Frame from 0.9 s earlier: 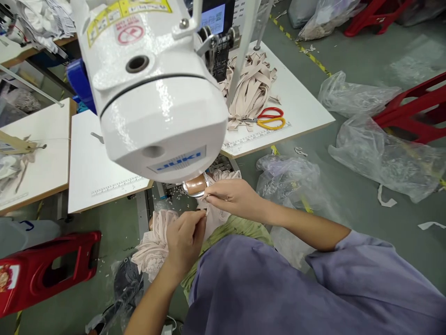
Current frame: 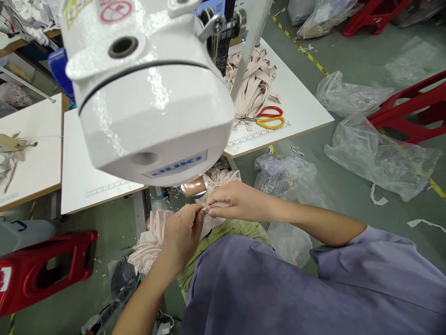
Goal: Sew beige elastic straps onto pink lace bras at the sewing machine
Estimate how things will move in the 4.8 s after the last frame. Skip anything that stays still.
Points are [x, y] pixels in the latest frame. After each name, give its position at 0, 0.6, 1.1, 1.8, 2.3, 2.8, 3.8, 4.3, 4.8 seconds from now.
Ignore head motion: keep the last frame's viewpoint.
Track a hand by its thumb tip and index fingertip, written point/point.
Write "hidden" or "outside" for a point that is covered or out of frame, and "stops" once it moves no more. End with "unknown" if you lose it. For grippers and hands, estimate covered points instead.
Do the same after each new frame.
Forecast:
pink lace bra: [210, 218] [208, 206] [205, 207] [213, 201] [213, 195] [214, 194] [204, 199] [177, 239] [167, 246]
beige elastic strap: hidden hidden hidden hidden hidden hidden hidden [193, 202] [182, 224]
left hand: [201, 211]/[205, 213] [184, 205]/[196, 193] [188, 202]/[194, 189] [192, 198]/[195, 186] [190, 196]/[192, 183] [191, 195]/[193, 183] [180, 199]/[180, 197] [169, 227]/[176, 233] [155, 231]/[154, 233]
right hand: [209, 212]/[206, 213] [202, 184]/[215, 186] [202, 187]/[195, 183] [209, 177]/[197, 174] [202, 173]/[189, 168] [204, 172]/[189, 167] [205, 178]/[208, 178] [183, 240]/[179, 226] [165, 233]/[170, 229]

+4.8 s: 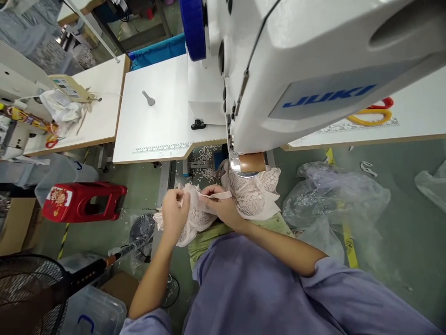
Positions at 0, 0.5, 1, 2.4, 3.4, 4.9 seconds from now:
scissors with red and yellow handles: [362, 114] [362, 114] [362, 114] [255, 200] [255, 202] [396, 84]
pink lace bra: [199, 210] [211, 206] [229, 201] [233, 202] [232, 202] [284, 205]
beige elastic strap: [217, 195] [214, 204] [223, 187] [231, 182] [227, 181] [280, 166]
left hand: [190, 194]/[188, 195] [204, 192]/[209, 195] [220, 188]/[223, 194] [229, 188]/[234, 195] [226, 184]/[227, 198] [274, 176]/[268, 194]
right hand: [200, 198]/[204, 196] [220, 216]/[217, 210] [226, 193]/[220, 192] [256, 207]/[251, 193] [255, 209]/[248, 196] [289, 165]/[273, 176]

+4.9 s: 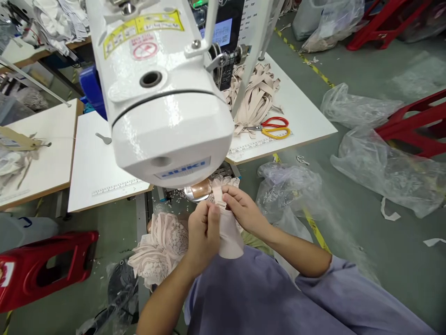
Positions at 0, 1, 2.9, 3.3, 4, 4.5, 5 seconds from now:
pink lace bra: [227, 228] [222, 196] [207, 211] [214, 207] [212, 221] [220, 223] [225, 225]
beige elastic strap: [218, 194] hidden hidden hidden [215, 191] [250, 226] [247, 232]
left hand: [214, 205]/[215, 220] [196, 196]/[195, 186] [189, 201]/[193, 194] [189, 201]/[194, 194] [198, 214]/[200, 206] [209, 230]/[210, 231] [212, 236]/[218, 230]
right hand: [222, 193]/[218, 202] [201, 162]/[196, 162] unknown

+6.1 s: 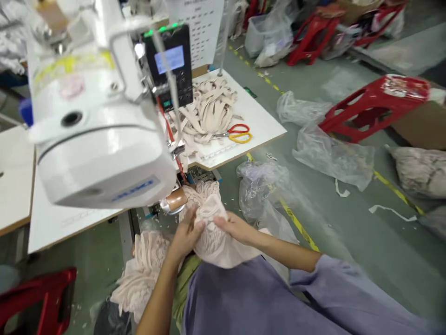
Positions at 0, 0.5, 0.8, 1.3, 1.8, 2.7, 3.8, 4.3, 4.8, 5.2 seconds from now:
pink lace bra: [217, 238] [230, 247] [205, 243] [208, 262] [211, 256] [203, 235] [190, 233] [192, 236] [192, 221] [192, 213]
beige elastic strap: hidden hidden [193, 127] [201, 230] [195, 222] [194, 204] hidden hidden hidden hidden
left hand: [197, 219]/[194, 211] [215, 233]/[212, 244] [189, 227]/[190, 237] [201, 236]/[198, 244] [198, 235]/[193, 250] [189, 234]/[191, 222] [176, 212]/[180, 204] [177, 207]/[179, 199] [177, 209]/[181, 202] [173, 212]/[175, 205]
right hand: [220, 220]/[217, 232] [181, 126]/[179, 127] [195, 131]/[188, 137] [205, 235]/[204, 236] [195, 218]/[193, 227] [190, 199]/[187, 207] unknown

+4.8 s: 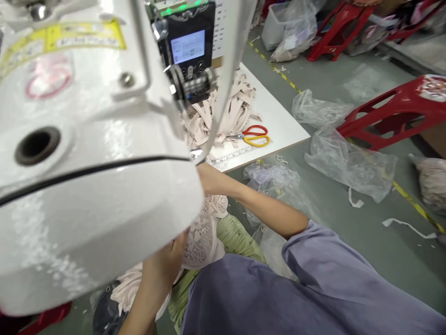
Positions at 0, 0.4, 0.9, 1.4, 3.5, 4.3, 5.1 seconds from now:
pink lace bra: [202, 237] [201, 228] [204, 223] [202, 219] [189, 227] [202, 266] [210, 237]
beige elastic strap: hidden hidden hidden hidden hidden [193, 231] [121, 257]
left hand: [185, 222]/[189, 212] [180, 225]/[183, 215] [188, 227]/[190, 217] [194, 231]/[179, 215] [143, 219]/[155, 216] [194, 240]/[197, 246] [36, 259]/[47, 262]
right hand: [179, 186]/[183, 186] [177, 183]/[179, 182] [179, 183]/[183, 182] [181, 183]/[183, 183] [189, 209]/[194, 199] [211, 278]/[210, 282] [229, 220]/[229, 213]

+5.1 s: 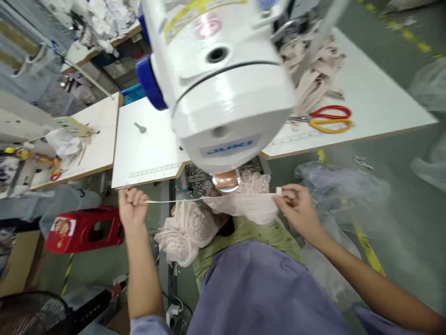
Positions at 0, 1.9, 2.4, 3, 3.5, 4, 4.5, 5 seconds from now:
pink lace bra: [247, 207] hidden hidden [227, 206] [219, 203] stops
beige elastic strap: [171, 201] hidden [368, 191] [239, 199] [234, 200] [232, 199] [237, 199] [237, 201]
left hand: [120, 188]/[127, 190] outside unknown

